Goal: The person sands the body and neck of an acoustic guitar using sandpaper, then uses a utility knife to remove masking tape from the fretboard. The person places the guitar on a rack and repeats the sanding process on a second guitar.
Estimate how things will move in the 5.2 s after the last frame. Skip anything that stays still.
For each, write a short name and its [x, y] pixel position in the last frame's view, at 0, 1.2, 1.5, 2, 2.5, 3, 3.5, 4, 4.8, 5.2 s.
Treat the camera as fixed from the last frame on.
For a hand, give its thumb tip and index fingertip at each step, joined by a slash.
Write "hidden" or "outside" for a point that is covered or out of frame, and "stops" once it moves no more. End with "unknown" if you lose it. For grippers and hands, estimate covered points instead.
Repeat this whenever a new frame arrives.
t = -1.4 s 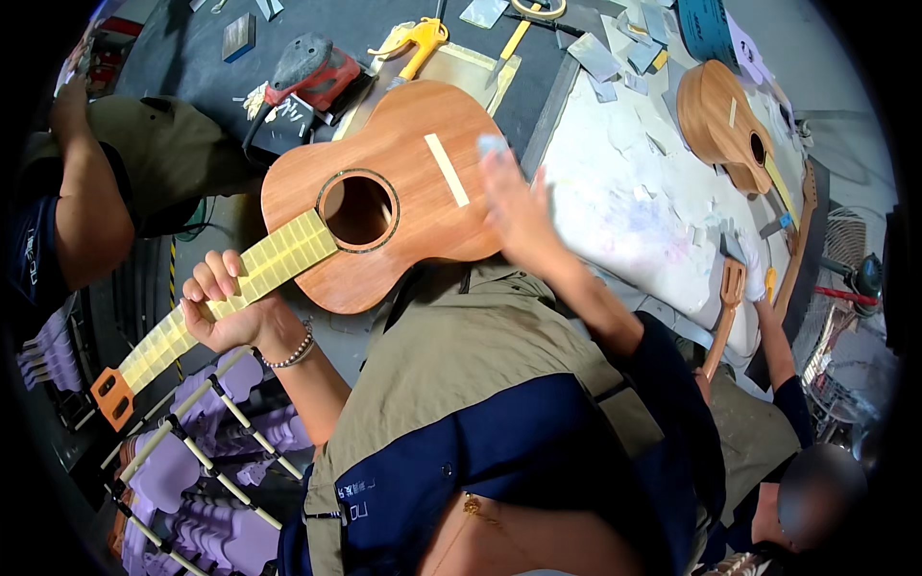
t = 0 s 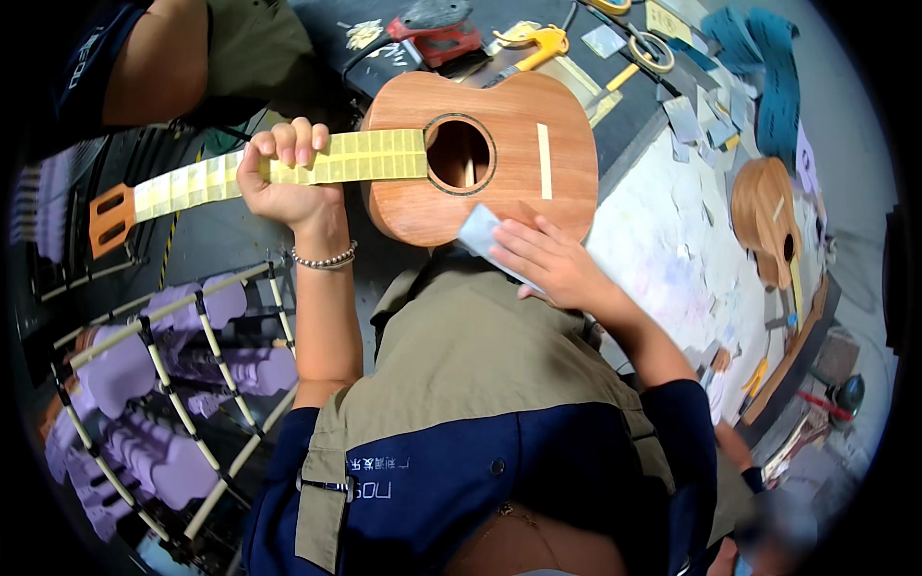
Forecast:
small wooden guitar with taped fretboard: [454, 158] [485, 145] [498, 146] [618, 126] [776, 177] [732, 135] [685, 132] [657, 120] [690, 123] [654, 104]
long pale blue sandpaper pad: [493, 242] [498, 210] [615, 196] [709, 190] [744, 104] [775, 103] [747, 157] [748, 108] [703, 185] [698, 168]
left hand: [245, 147]/[266, 155] [253, 191]/[283, 188] [246, 190]/[276, 187] [245, 130]/[382, 86] [734, 52]/[706, 88] [474, 28]/[599, 55] [259, 148]/[472, 98] [241, 240]/[431, 138] outside outside
right hand: [522, 296]/[494, 248] [502, 274]/[491, 216] [562, 225]/[591, 184] [661, 203]/[683, 172] [609, 155]/[640, 79] [624, 164]/[660, 75] [593, 197]/[679, 124] [588, 173]/[659, 71] [667, 191]/[686, 177] [684, 157]/[693, 149]

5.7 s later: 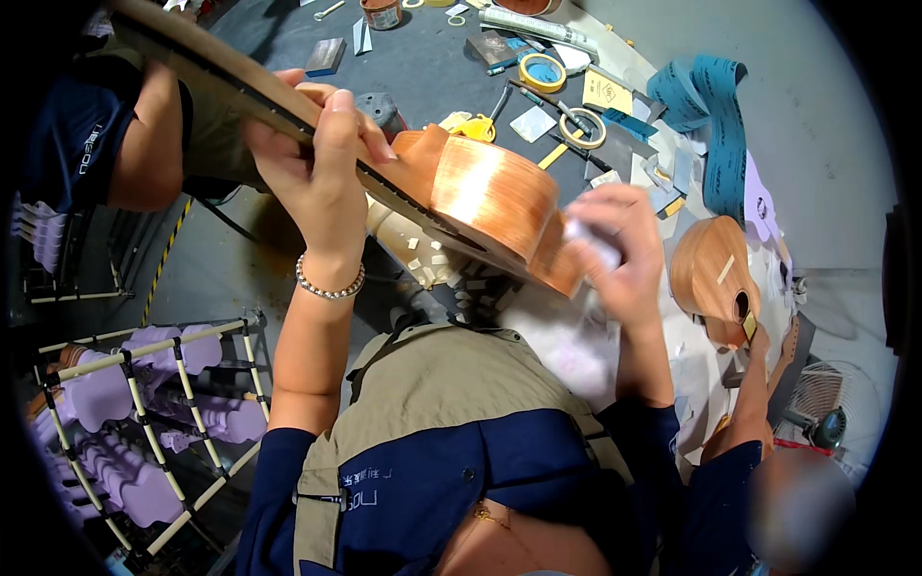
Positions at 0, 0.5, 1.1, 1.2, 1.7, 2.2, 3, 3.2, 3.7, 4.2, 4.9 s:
small wooden guitar with taped fretboard: [473, 199] [463, 192] [479, 197] [479, 200] [479, 201] [497, 198] [505, 209] [501, 210] [493, 214] [521, 223] [515, 222]
small folded sandpaper piece: [591, 242] [511, 247] [561, 217] [550, 240] [522, 254] [509, 236] [530, 243] [542, 257] [577, 300] [642, 271] [560, 274]
left hand: [340, 97]/[297, 72] [382, 98]/[339, 55] [385, 98]/[342, 58] [390, 97]/[338, 59] [387, 97]/[348, 56] [421, 104]/[381, 58] [428, 112]/[391, 58] [433, 118]/[387, 65] [409, 121]/[366, 69] [411, 123]/[365, 74] [442, 131]/[378, 79]
right hand: [569, 245]/[575, 214] [508, 266]/[513, 231] [577, 208]/[559, 207] [566, 217]/[553, 205] [523, 272]/[533, 247] [513, 263]/[515, 244] [524, 278]/[523, 257] [526, 288]/[524, 265] [547, 298]/[590, 297] [644, 265]/[651, 260] [525, 301]/[573, 269]

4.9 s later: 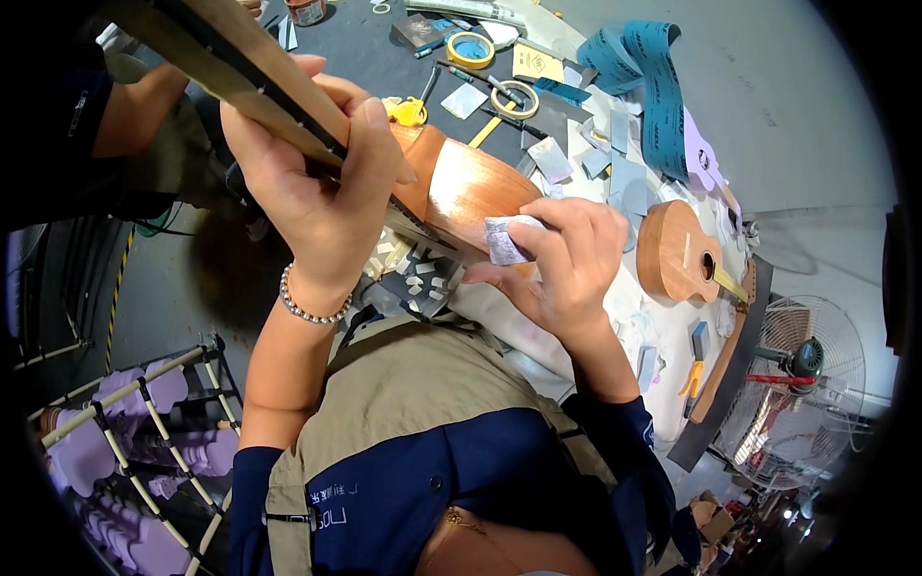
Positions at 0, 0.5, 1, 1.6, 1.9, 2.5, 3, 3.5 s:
small wooden guitar with taped fretboard: [458, 187] [452, 190] [457, 183] [461, 193] [463, 195] [480, 190] stops
small folded sandpaper piece: [510, 239] [491, 249] [477, 235] [499, 259] [483, 252] [493, 232] [503, 231] [503, 230]
left hand: [372, 105]/[304, 59] [352, 105]/[306, 62] [364, 107]/[322, 55] [358, 109]/[314, 56] [364, 114]/[315, 59] [388, 116]/[345, 55] [392, 110]/[346, 56] [395, 112]/[348, 56]
right hand: [478, 272]/[523, 231] [491, 281]/[492, 246] [481, 274]/[475, 240] [503, 289]/[508, 254] [480, 284]/[483, 252] [477, 276]/[486, 246] [490, 275]/[494, 248] [486, 273]/[494, 244]

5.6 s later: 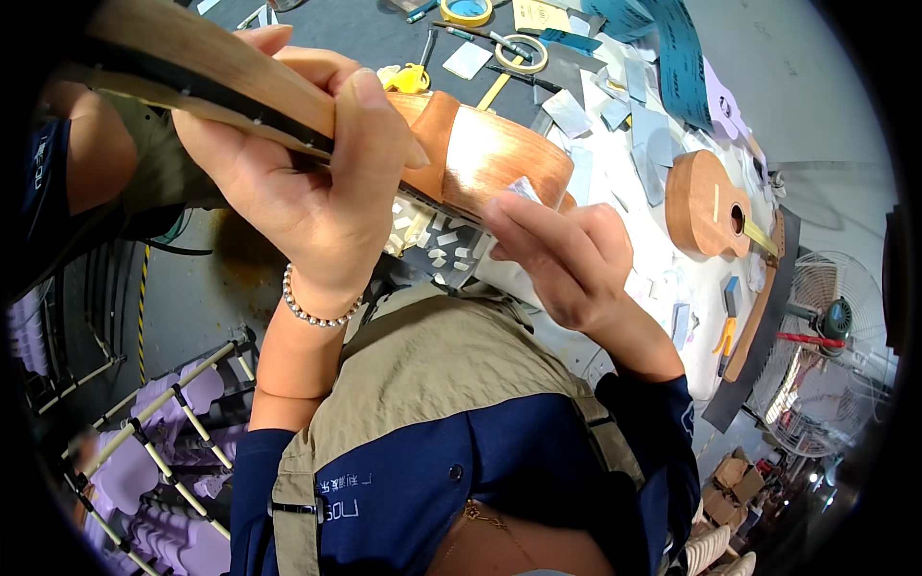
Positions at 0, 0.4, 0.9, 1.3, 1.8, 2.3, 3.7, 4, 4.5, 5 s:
small wooden guitar with taped fretboard: [473, 158] [472, 161] [465, 159] [461, 162] [461, 164] [471, 171] [463, 170] [450, 172] [409, 189] [365, 212]
long pale blue sandpaper pad: [581, 176] [581, 176] [581, 176] [581, 176] [581, 176] [581, 176] [576, 180] [622, 146] [495, 158] [404, 173]
small folded sandpaper piece: [521, 193] [525, 208] [497, 184] [501, 197] [522, 194] [500, 212] [608, 148] stops
left hand: [335, 76]/[264, 39] [344, 85]/[269, 44] [331, 91]/[259, 55] [335, 93]/[258, 51] [331, 84]/[255, 48] [359, 100]/[272, 53] [252, 164]/[180, 145] [269, 176]/[185, 147] [206, 257]/[175, 257] [205, 304]/[180, 310]
right hand: [517, 242]/[507, 209] [528, 265]/[510, 220] [492, 247]/[482, 206] [517, 250]/[497, 212] [520, 243]/[507, 210] [516, 256]/[503, 211] [556, 206]/[577, 167] [625, 167]/[630, 128] [441, 242]/[490, 131] [360, 291]/[380, 137]

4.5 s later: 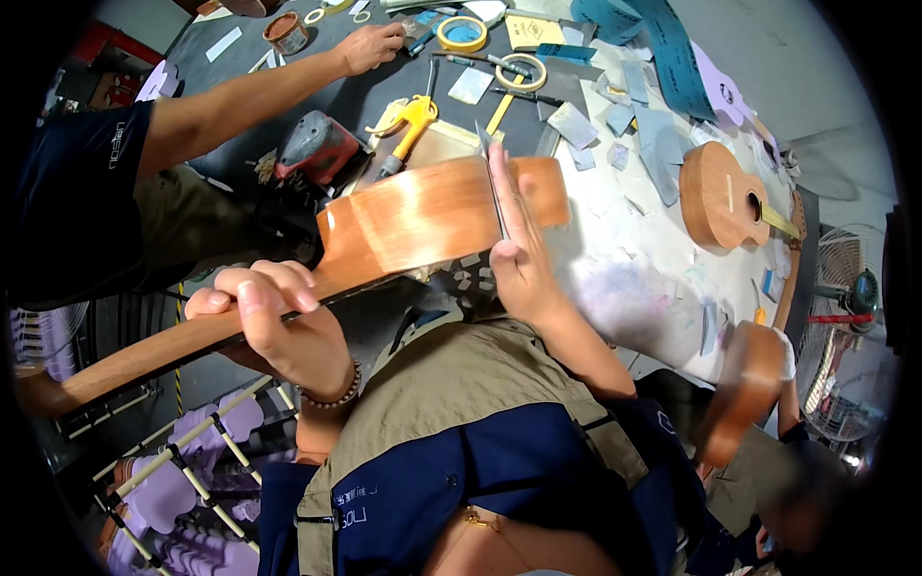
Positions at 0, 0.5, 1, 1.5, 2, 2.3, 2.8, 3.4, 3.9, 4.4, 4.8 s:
small wooden guitar with taped fretboard: [418, 216] [381, 240] [365, 237] [335, 269] [340, 297] [347, 297] [353, 284] [346, 255] [377, 198] [369, 203] [339, 223]
long pale blue sandpaper pad: [491, 180] [408, 201] [474, 159] [342, 191] [349, 191] [403, 176] [437, 205] [435, 187] [429, 148] [411, 161] [485, 174]
left hand: [244, 285]/[216, 286] [244, 326]/[222, 332] [213, 345]/[217, 349] [270, 314]/[275, 299] [283, 323]/[291, 307] [292, 325]/[300, 309] [298, 323]/[307, 308] [202, 293]/[192, 292] [273, 165]/[274, 140] [286, 167]/[282, 135] [213, 254]/[222, 211]
right hand: [454, 261]/[490, 154] [382, 309]/[388, 172] [454, 221]/[474, 145] [342, 283]/[329, 206] [370, 281]/[352, 214] [408, 226]/[392, 184] [443, 207]/[434, 202] [496, 177]/[454, 176] [435, 236]/[433, 111] [407, 241]/[401, 109] [459, 231]/[483, 136]

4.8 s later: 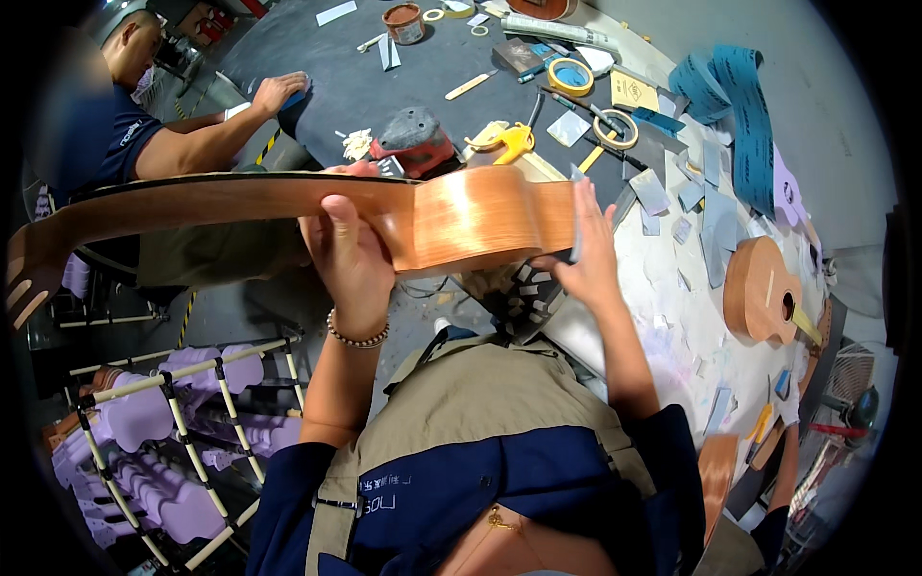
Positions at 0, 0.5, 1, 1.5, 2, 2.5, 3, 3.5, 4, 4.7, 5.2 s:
small wooden guitar with taped fretboard: [458, 219] [452, 212] [428, 241] [387, 274] [421, 269] [423, 262] [406, 264] [410, 256] [404, 269] [477, 263] [473, 269]
long pale blue sandpaper pad: [578, 216] [479, 179] [489, 210] [495, 194] [485, 207] [474, 221] [507, 208] [521, 199] [465, 231] [394, 274] [567, 189]
left hand: [326, 204]/[340, 168] [319, 200]/[343, 162] [291, 228]/[287, 238] [262, 289]/[268, 293] [272, 268]/[269, 275] [284, 251]/[274, 257] [272, 264]/[267, 267] [276, 253]/[268, 257] [265, 283]/[271, 285] [355, 280]/[359, 266] [361, 279]/[365, 261]
right hand: [535, 259]/[583, 181] [444, 255]/[469, 146] [455, 282]/[474, 197] [498, 246]/[490, 183] [571, 222]/[530, 219] [443, 299]/[457, 214] [477, 275]/[493, 195] [509, 261]/[514, 189] [540, 228]/[503, 215] [399, 345]/[383, 271] [553, 211]/[565, 177]

